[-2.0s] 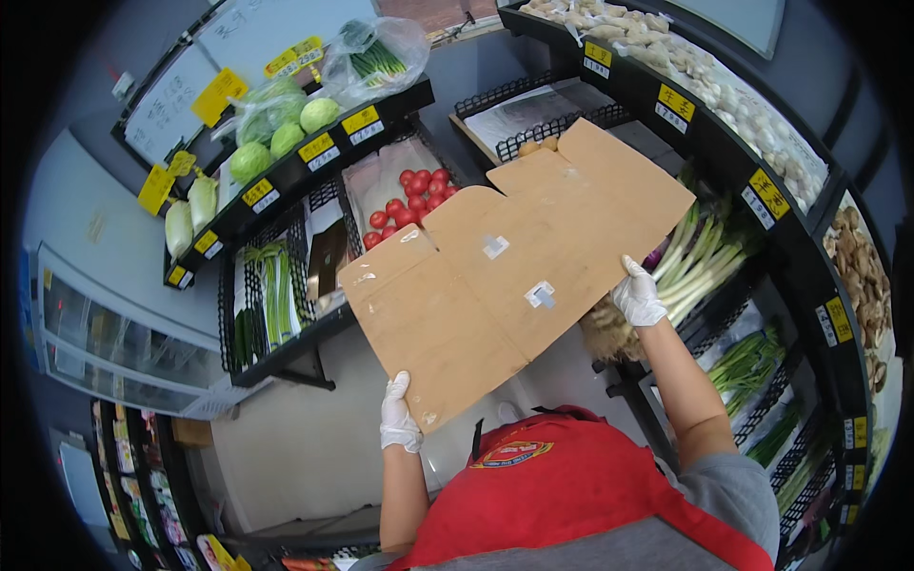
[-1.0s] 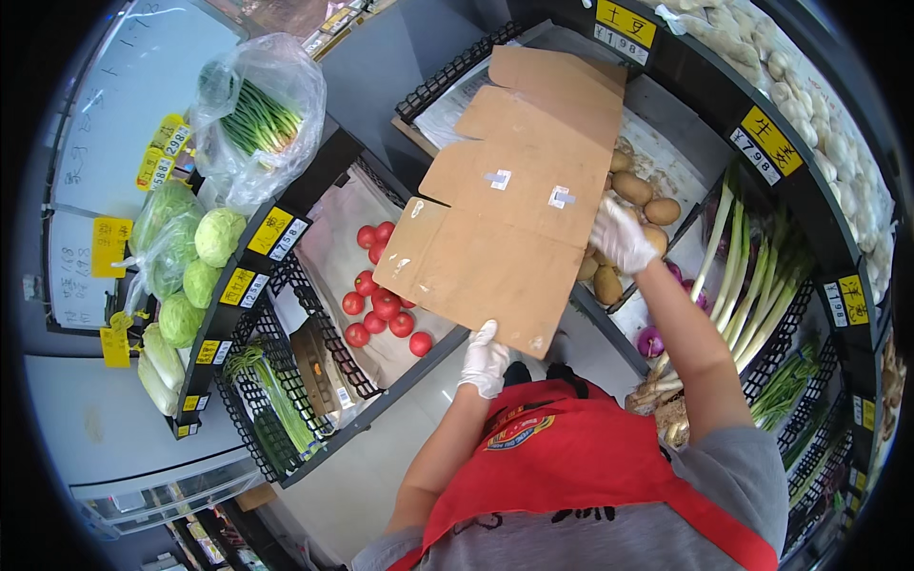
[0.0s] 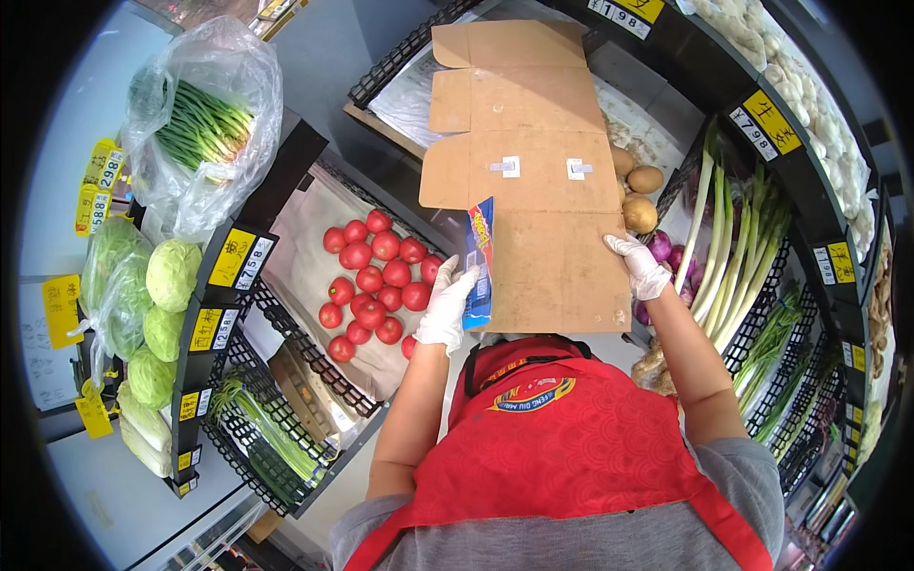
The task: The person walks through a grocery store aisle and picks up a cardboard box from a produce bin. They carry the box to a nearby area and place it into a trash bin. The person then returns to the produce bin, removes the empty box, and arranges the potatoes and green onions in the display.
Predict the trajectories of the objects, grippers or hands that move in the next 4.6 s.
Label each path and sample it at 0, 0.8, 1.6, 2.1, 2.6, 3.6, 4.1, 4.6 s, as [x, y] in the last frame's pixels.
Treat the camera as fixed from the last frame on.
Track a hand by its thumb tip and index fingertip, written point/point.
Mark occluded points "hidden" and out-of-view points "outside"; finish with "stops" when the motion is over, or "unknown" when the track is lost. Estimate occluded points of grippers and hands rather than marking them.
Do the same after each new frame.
flattened brown cardboard box: [531, 171] [547, 156] [573, 163] [578, 152] [582, 139] [468, 140] [468, 159] [464, 181]
left hand: [469, 267]/[459, 255] [484, 268]/[492, 254] [523, 281]/[530, 267] [497, 168]/[458, 143] [523, 120]/[528, 123] [400, 162]/[405, 156] [382, 192]/[388, 186] [377, 199]/[371, 186]
right hand: [605, 235]/[595, 225] [626, 220]/[608, 208] [583, 300]/[568, 274] [585, 300]/[575, 277] [573, 283]/[565, 257] [611, 236]/[581, 228] [578, 146]/[564, 142] [557, 173]/[553, 170]

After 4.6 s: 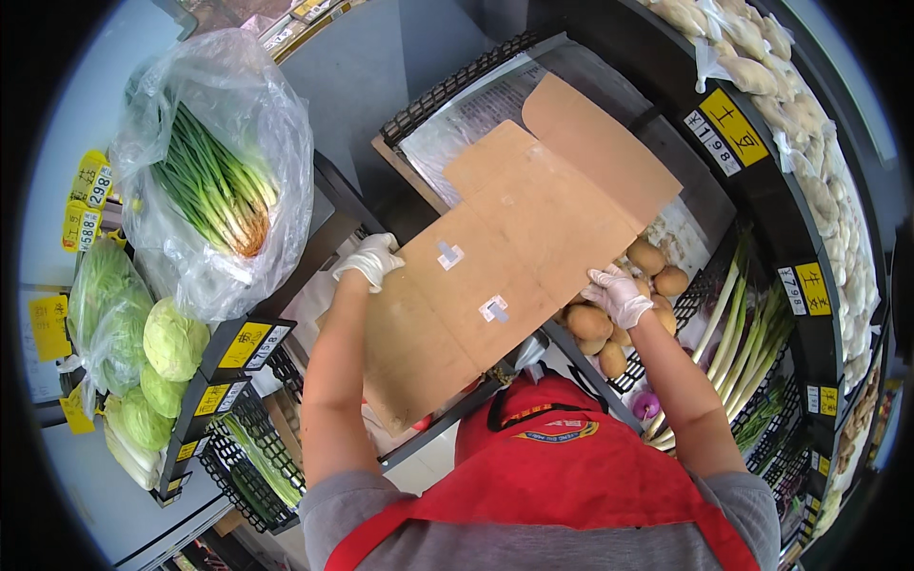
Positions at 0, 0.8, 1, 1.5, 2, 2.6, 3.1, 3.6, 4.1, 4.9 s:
flattened brown cardboard box: [500, 260] [524, 232] [526, 216] [505, 223] [501, 246] [477, 250] [476, 243] [476, 216] [477, 211] [488, 216]
left hand: [404, 257]/[398, 239] [526, 168]/[517, 166] [513, 152]/[504, 153] [509, 180]/[503, 178] [499, 201]/[495, 196] [497, 193]/[481, 187] [416, 229]/[392, 192] [410, 224]/[387, 213] [408, 230]/[378, 226] [440, 218]/[430, 181]
right hand: [595, 271]/[591, 264] [585, 275]/[582, 272] [604, 248]/[625, 269] [573, 153]/[545, 91] [565, 186]/[567, 166] [614, 197]/[613, 180] [623, 204]/[616, 202] [611, 150]/[621, 117] [569, 122]/[545, 88] [596, 146]/[580, 93]

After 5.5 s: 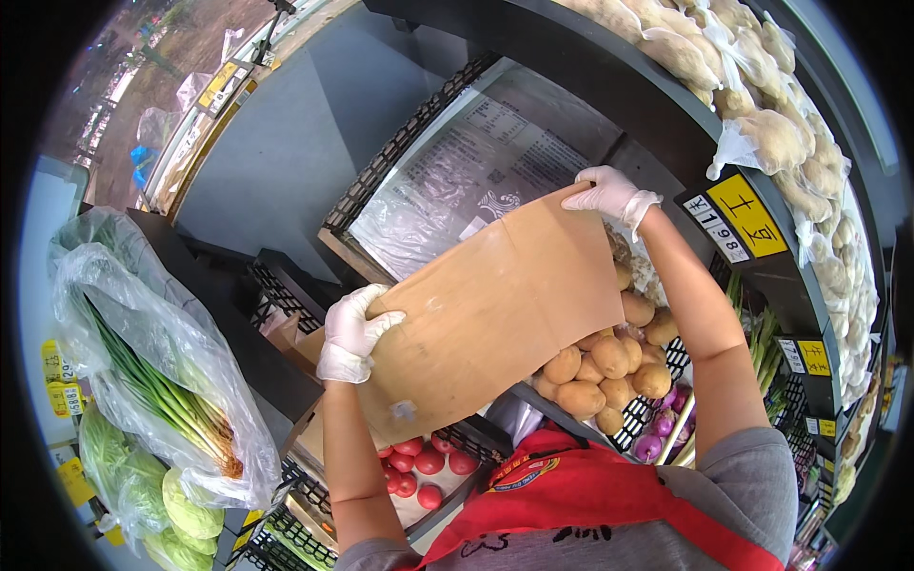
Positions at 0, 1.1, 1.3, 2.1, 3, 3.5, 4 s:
flattened brown cardboard box: [460, 328] [464, 217] [471, 211] [483, 216] [482, 195] [487, 183] [491, 183]
left hand: [400, 318]/[386, 293] [452, 149]/[431, 141] [458, 149]/[444, 148] [481, 140]/[465, 133] [394, 217]/[372, 218] [398, 226]/[378, 226] [401, 227]/[379, 233]
right hand: [566, 207]/[572, 198] [530, 74]/[542, 50] [536, 80]/[546, 50] [508, 122]/[476, 117] [509, 108]/[490, 103] [529, 76]/[523, 51] [537, 90]/[510, 80]

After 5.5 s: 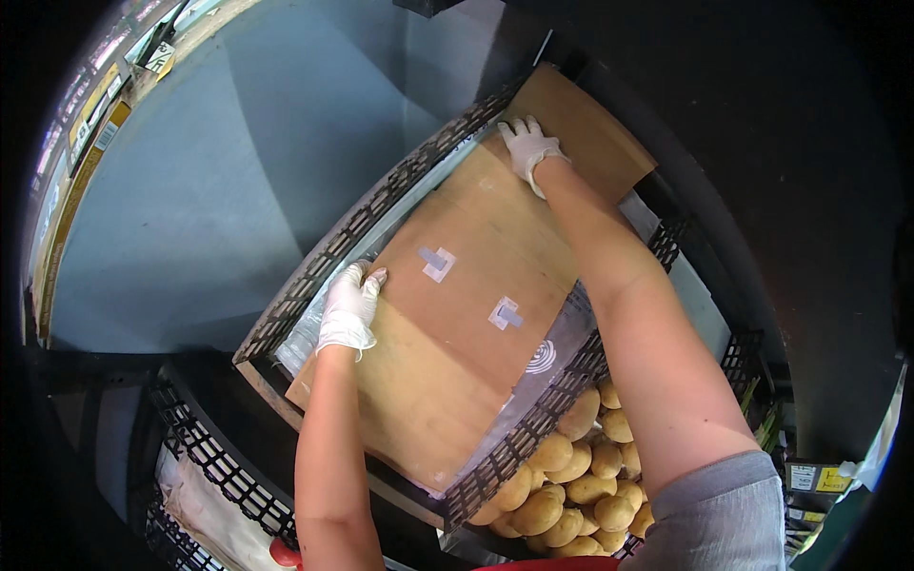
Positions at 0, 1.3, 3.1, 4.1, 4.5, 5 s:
flattened brown cardboard box: [474, 274] [494, 283] [488, 295] [466, 278] [462, 279] [491, 287]
black plastic mesh divider: [574, 378] [574, 378] [574, 378] [574, 378] [574, 378] [591, 367]
left hand: [390, 268]/[374, 260] [395, 276]/[381, 265] [407, 272]/[392, 270] [459, 386]/[428, 319] [441, 392]/[414, 322] [514, 452]/[497, 416]
right hand: [519, 152]/[512, 122] [639, 120]/[651, 132] [603, 160]/[622, 122] [590, 221]/[595, 228] [577, 228]/[582, 236] [651, 272]/[656, 262]

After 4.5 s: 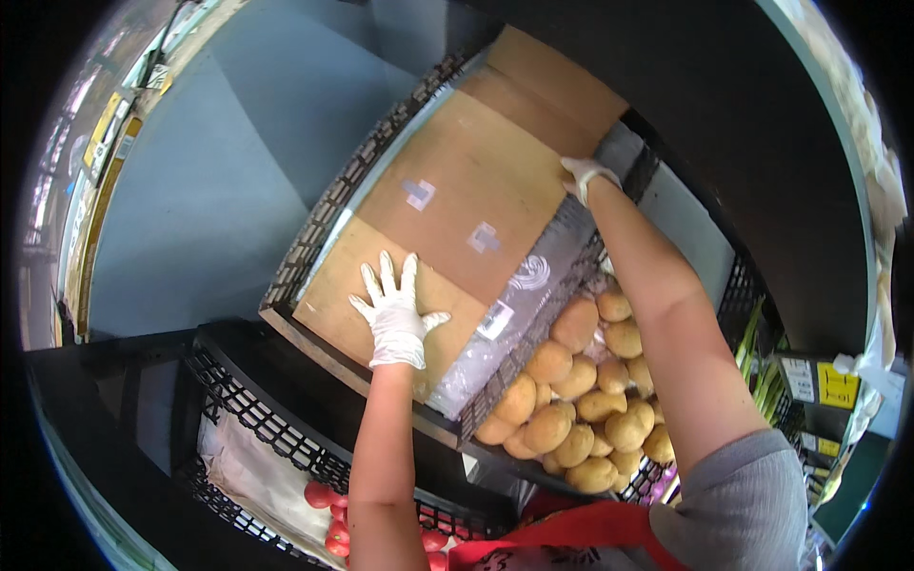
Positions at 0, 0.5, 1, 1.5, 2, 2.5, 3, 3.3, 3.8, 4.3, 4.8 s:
flattened brown cardboard box: [451, 211] [472, 210] [472, 210] [455, 208] [464, 214] [467, 216] [462, 219] [465, 215] [466, 216] [470, 214] [457, 206]
black plastic mesh divider: [557, 297] [585, 281] [574, 286] [554, 295] [554, 295] [554, 295] [554, 295] [554, 295] [554, 295] [554, 295] hidden
left hand: [447, 319]/[414, 257] [516, 366]/[497, 333] [441, 319]/[405, 283] [381, 300]/[329, 250] [393, 315]/[342, 258] [395, 315]/[346, 259] [399, 326]/[352, 267] unknown
right hand: [562, 156]/[570, 163] [632, 186]/[641, 178] [605, 213]/[614, 205] [526, 198]/[536, 204] [527, 212]/[541, 218] [531, 232]/[536, 222] [524, 232]/[536, 238] [533, 218]/[540, 235] [528, 218]/[539, 239] [526, 216]/[539, 232] [544, 183]/[543, 185]

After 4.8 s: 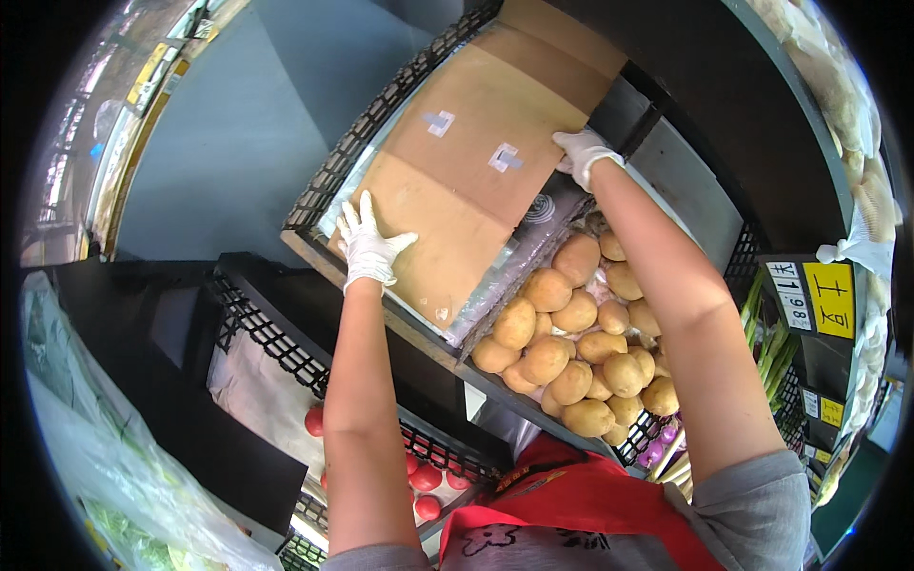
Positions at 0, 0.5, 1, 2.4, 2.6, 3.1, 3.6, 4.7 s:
left hand: [407, 238]/[360, 193] [352, 248]/[324, 243] [457, 295]/[432, 235] [513, 298]/[507, 283] [508, 299]/[501, 287] [508, 296]/[502, 286] [502, 295]/[496, 283] [516, 299]/[513, 297]
right hand: [551, 132]/[551, 136] [571, 118]/[569, 116] [539, 166]/[542, 160] [598, 148]/[589, 159] [601, 152]/[589, 156] [603, 152]/[596, 160] [603, 158]/[591, 168] [620, 150]/[609, 156]

